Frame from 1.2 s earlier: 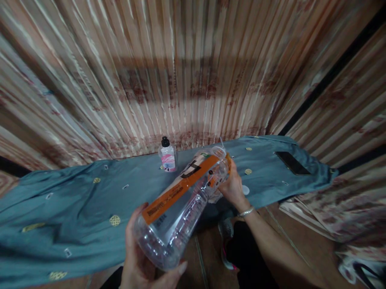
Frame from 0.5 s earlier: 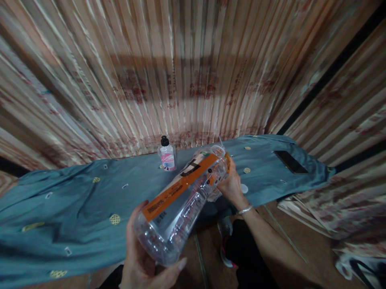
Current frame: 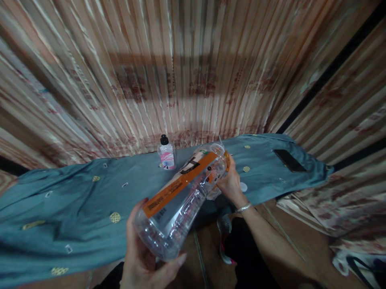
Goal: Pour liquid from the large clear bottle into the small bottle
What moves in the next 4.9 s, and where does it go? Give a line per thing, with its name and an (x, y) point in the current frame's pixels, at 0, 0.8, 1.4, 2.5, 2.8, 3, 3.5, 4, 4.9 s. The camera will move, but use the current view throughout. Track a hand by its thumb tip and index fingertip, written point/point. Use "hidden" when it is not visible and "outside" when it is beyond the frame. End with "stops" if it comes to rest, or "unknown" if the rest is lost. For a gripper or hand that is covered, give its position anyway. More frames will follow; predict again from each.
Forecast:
left hand: (186, 242)/(144, 204) (187, 240)/(144, 204) (188, 240)/(145, 203) (189, 239)/(141, 199) (191, 238)/(133, 198) (190, 240)/(136, 199) (189, 239)/(142, 201) (189, 240)/(141, 200) (188, 239)/(139, 199)

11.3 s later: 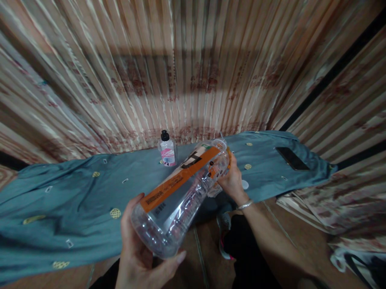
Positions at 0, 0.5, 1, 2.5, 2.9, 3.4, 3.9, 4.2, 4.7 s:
left hand: (187, 237)/(142, 198) (189, 238)/(142, 197) (194, 246)/(141, 198) (188, 235)/(143, 198) stops

